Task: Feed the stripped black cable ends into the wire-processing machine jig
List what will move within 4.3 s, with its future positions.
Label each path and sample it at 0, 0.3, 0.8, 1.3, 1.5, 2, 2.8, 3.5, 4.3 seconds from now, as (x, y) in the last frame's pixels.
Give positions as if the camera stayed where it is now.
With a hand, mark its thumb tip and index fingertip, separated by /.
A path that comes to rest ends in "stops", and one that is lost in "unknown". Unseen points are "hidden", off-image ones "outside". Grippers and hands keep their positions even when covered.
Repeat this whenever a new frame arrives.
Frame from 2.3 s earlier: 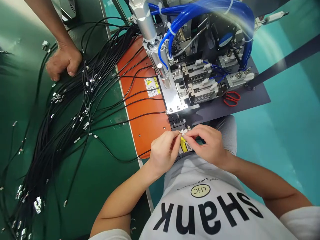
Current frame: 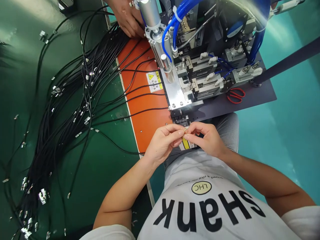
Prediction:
right hand: (184, 136)/(187, 139) (184, 137)/(187, 140) (186, 136)/(188, 139) (186, 134)/(187, 137) (186, 132)/(186, 131) stops

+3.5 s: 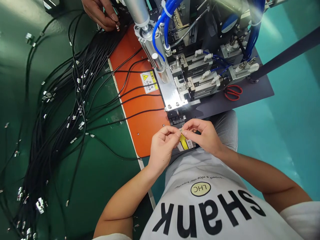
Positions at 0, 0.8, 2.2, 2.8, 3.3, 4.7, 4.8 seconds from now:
single black cable: (117, 155) (117, 154) (117, 154) (117, 154) (118, 155) (120, 149) (121, 147)
left hand: (181, 132)/(179, 135) (181, 131)/(178, 134) (180, 132)/(178, 135) (180, 133)/(179, 136) (182, 135)/(181, 136) (170, 125)/(178, 118) (169, 125)/(178, 118)
right hand: (183, 132)/(183, 132) (182, 132)/(183, 133) (182, 133)/(182, 133) (186, 130)/(183, 131) (185, 132)/(185, 134) (185, 114)/(188, 117) (184, 113)/(187, 117)

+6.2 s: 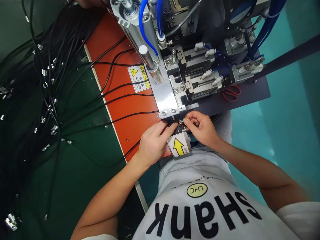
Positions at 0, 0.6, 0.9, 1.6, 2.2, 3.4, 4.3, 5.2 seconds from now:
single black cable: (107, 165) (107, 164) (107, 164) (106, 166) (106, 165) (105, 165) (106, 164) (110, 156)
left hand: (167, 133)/(176, 124) (168, 132)/(175, 124) (168, 132)/(176, 125) (168, 132)/(176, 125) (168, 132)/(176, 125) (167, 133)/(175, 127) (166, 132)/(172, 126) (154, 146)/(157, 131)
right hand: (184, 121)/(185, 122) (183, 121)/(185, 122) (184, 120)/(185, 122) (184, 120)/(185, 122) (182, 120)/(184, 122) (184, 119)/(185, 121) (190, 125)/(185, 118) (181, 121)/(185, 125)

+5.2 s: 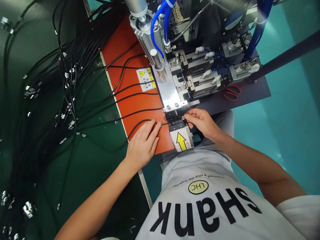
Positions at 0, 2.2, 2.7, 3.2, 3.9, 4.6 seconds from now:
single black cable: (119, 147) (125, 133) stops
tied bundle of black cables: hidden outside outside (46, 229) (63, 180) (60, 175)
loose bunch of black cables: (51, 101) (51, 101) (51, 101) (51, 101) (51, 101) (37, 123)
left hand: (158, 140)/(161, 125) outside unknown

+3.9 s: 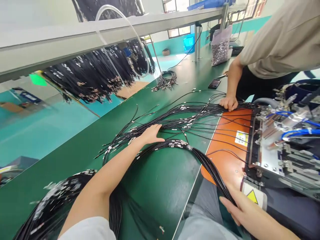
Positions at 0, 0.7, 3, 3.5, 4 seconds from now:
tied bundle of black cables: (186, 146) (190, 143) hidden hidden (193, 140)
loose bunch of black cables: (173, 120) (174, 115) (177, 110) (175, 110) (173, 112)
left hand: (163, 140)/(162, 128) (172, 123)/(173, 121) (220, 93)/(217, 91) (219, 98)/(214, 92) (168, 124)/(166, 122)

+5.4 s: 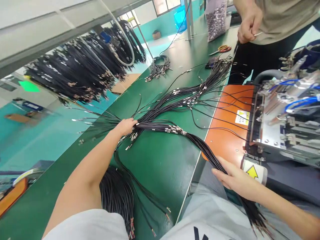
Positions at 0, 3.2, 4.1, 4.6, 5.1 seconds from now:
tied bundle of black cables: (180, 131) (187, 185) (192, 192) (190, 184) (193, 174)
left hand: (136, 125)/(141, 123) (182, 187)/(190, 180) (188, 189)/(182, 193) (188, 179)/(187, 184) (193, 168)/(196, 171)

